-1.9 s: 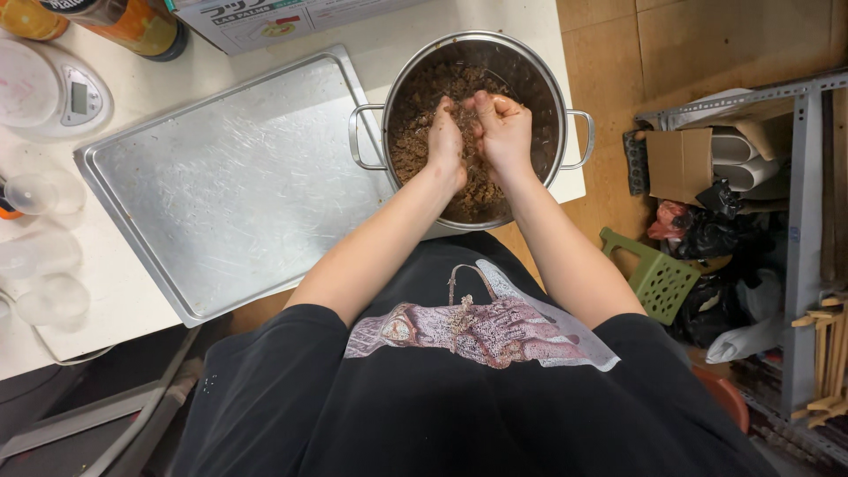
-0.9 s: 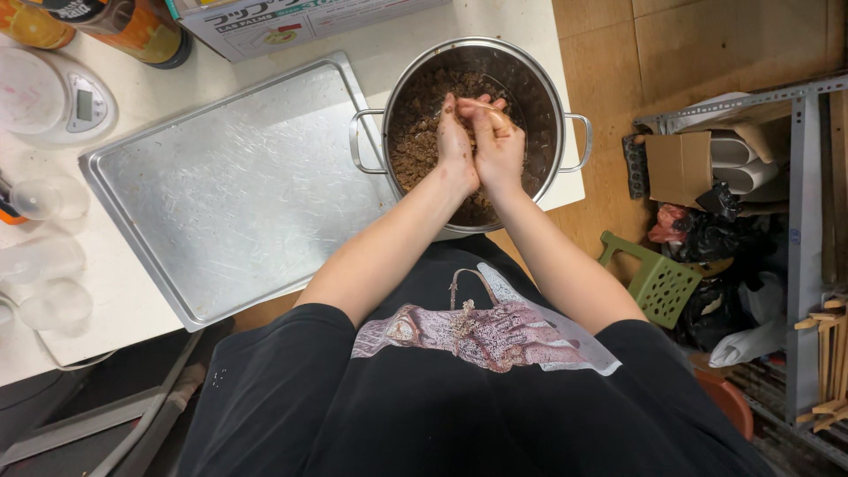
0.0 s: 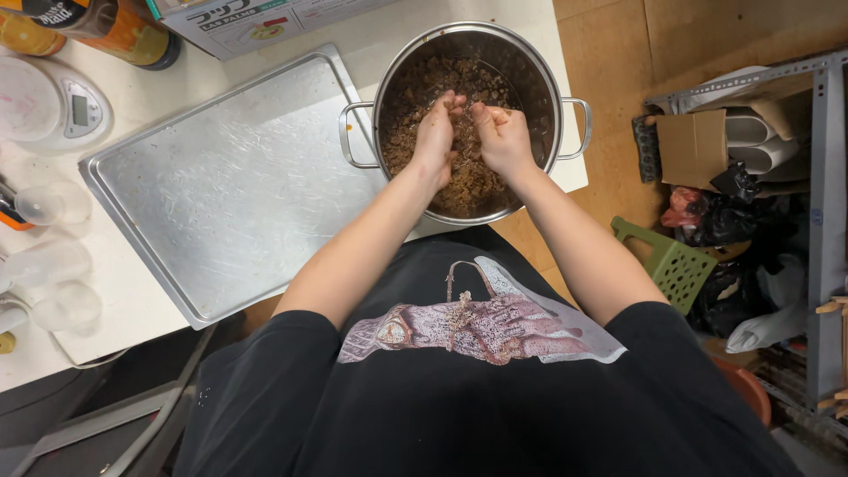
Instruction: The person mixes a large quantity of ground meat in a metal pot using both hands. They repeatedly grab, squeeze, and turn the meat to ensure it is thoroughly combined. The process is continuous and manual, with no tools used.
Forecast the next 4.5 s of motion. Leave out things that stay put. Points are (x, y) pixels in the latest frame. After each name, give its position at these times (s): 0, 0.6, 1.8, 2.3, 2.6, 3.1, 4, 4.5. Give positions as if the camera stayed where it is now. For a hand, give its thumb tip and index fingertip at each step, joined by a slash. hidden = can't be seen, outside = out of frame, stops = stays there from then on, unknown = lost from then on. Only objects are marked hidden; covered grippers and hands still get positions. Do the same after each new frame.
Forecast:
brown ground meat: (465, 139) (473, 144) (510, 104) (534, 98) (515, 97) (534, 86) (542, 60) (550, 66)
left hand: (446, 96)/(463, 100) (413, 107)/(434, 101) (520, 57)/(532, 60) (487, 34)/(516, 20) (474, 71)/(495, 60) (495, 49)/(546, 27) (502, 20)/outside (516, 24)/outside
right hand: (473, 107)/(479, 138) (555, 31)/(549, 90) (501, 62)/(500, 81) outside/(561, 53) (517, 28)/(534, 60) (548, 55)/(536, 79) (554, 37)/(534, 26) (559, 44)/outside

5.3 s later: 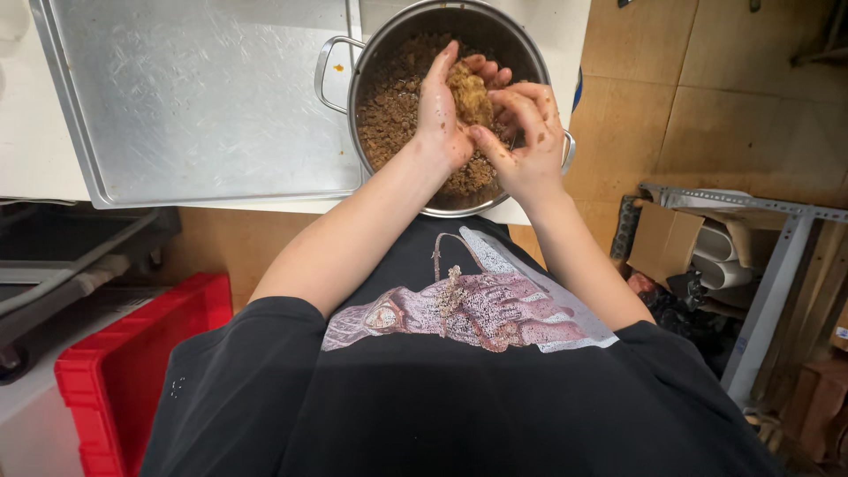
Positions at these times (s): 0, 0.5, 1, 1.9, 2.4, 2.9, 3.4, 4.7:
brown ground meat: (469, 95) (461, 106) (450, 104) (468, 119) (478, 124) (481, 122) (483, 114) (477, 145)
left hand: (452, 47)/(474, 66) (428, 38)/(453, 69) (413, 36)/(434, 74) (418, 44)/(500, 47) (456, 52)/(500, 63) (471, 66)/(518, 77) (461, 41)/(529, 47) (448, 64)/(527, 61)
right hand: (476, 132)/(493, 103) (492, 142)/(503, 120) (496, 138)/(501, 125) (463, 114)/(457, 108) (500, 81)/(489, 111) (526, 56)/(517, 110) (486, 95)/(474, 96) (532, 170)/(541, 159)

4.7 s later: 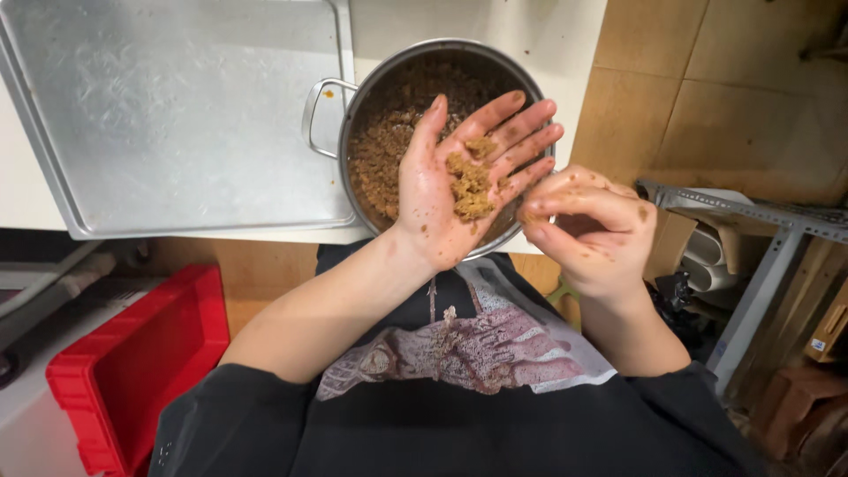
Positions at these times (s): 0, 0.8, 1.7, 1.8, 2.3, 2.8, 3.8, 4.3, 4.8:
brown ground meat: (469, 183) (431, 166) (440, 167) (441, 166) (440, 162) (436, 161) (423, 161) (419, 158) (416, 179)
left hand: (438, 99)/(522, 97) (401, 92)/(464, 93) (417, 100)/(480, 101) (418, 103)/(480, 104) (414, 98)/(476, 100) (414, 97)/(476, 101) (418, 96)/(408, 126) (411, 139)/(422, 112) (388, 212)/(393, 169)
right hand: (526, 221)/(535, 210) (729, 305)/(630, 289) (449, 195)/(454, 171) (451, 195)/(457, 174) (459, 186)/(461, 171) (457, 179)/(458, 160) (462, 169)/(473, 148) (424, 149)/(444, 124) (402, 216)/(422, 179)

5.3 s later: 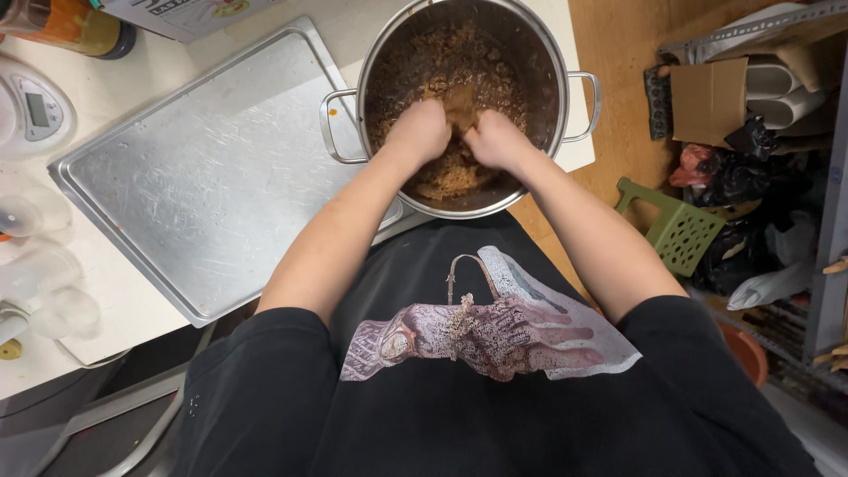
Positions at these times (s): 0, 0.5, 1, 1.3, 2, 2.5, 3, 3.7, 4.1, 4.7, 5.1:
left hand: (443, 127)/(439, 128) (449, 90)/(457, 99) (457, 106)/(451, 102) (433, 149)/(417, 141) (444, 101)/(435, 92) (441, 119)/(433, 99) (448, 122)/(437, 115) (447, 98)/(438, 100) (441, 101)/(440, 101) (448, 94)/(439, 90) (445, 78)/(444, 78)
right hand: (466, 132)/(467, 131) (478, 95)/(476, 91) (485, 85)/(490, 122) (458, 193)/(469, 134) (478, 62)/(472, 100) (501, 60)/(490, 107) (488, 61)/(475, 83) (477, 73)/(476, 89) (491, 81)/(500, 43) (467, 111)/(468, 91) (425, 169)/(421, 154)

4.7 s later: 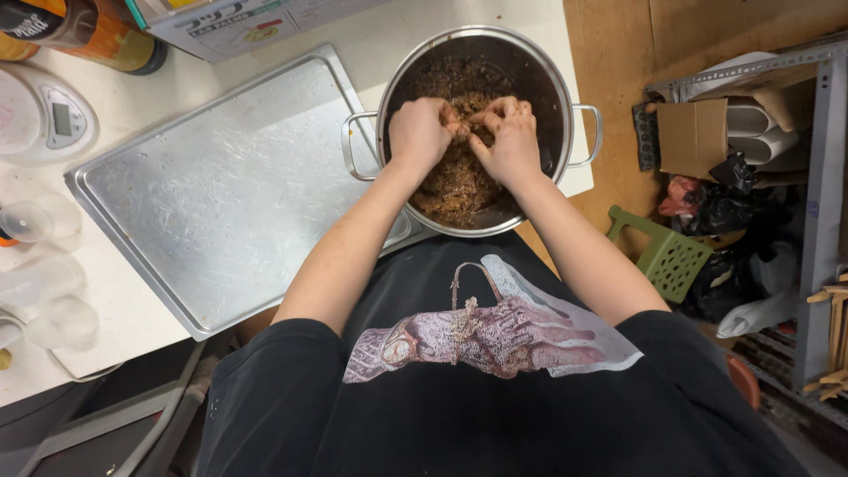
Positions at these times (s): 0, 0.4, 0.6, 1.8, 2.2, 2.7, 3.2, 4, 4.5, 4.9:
brown ground meat: (465, 135) (470, 140) (469, 137) (504, 170) (482, 127) (481, 137) (472, 141) (473, 127) (473, 133) (473, 134)
left hand: (457, 126)/(449, 122) (455, 111)/(454, 111) (461, 120)/(443, 125) (501, 126)/(493, 113) (475, 111)/(465, 81) (469, 102)/(459, 78) (479, 101)/(464, 69) (451, 78)/(486, 80) (474, 103)/(495, 95) (438, 96)/(494, 99)
right hand: (473, 142)/(475, 123) (431, 194)/(428, 180) (442, 176)/(439, 171) (511, 134)/(503, 133) (496, 94)/(500, 120) (510, 81)/(505, 119) (464, 140)/(467, 113) (485, 122)/(484, 103) (474, 136)/(471, 105) (472, 134)/(463, 126)

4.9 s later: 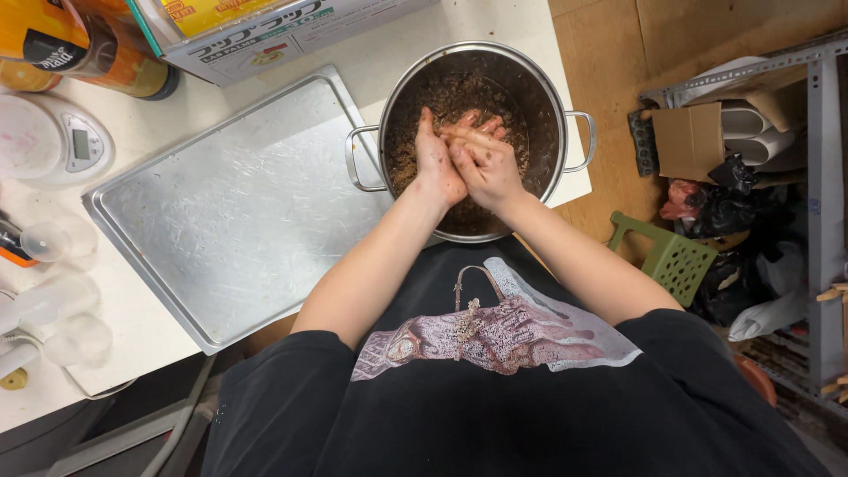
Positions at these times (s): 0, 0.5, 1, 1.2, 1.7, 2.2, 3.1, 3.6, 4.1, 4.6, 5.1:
brown ground meat: (458, 148) (464, 148) (468, 145) (470, 140) (465, 149) (470, 144) (475, 142) (477, 142) (484, 155) (485, 153) (470, 156)
left hand: (424, 113)/(479, 114) (450, 109)/(490, 112) (443, 111)/(459, 108) (438, 105)/(447, 107) (438, 110)/(459, 105) (463, 111)/(463, 113) (446, 116)/(476, 115) (458, 101)/(489, 98) (482, 111)/(490, 104) (472, 120)/(500, 115) (443, 111)/(493, 123)
right hand: (456, 148)/(448, 141) (453, 143)/(462, 149) (460, 113)/(465, 130) (470, 100)/(474, 129) (469, 115)/(474, 149) (464, 139)/(455, 147) (490, 98)/(479, 127) (517, 148)/(490, 110) (520, 150)/(508, 129) (491, 160)/(484, 121) (468, 158)/(470, 152)

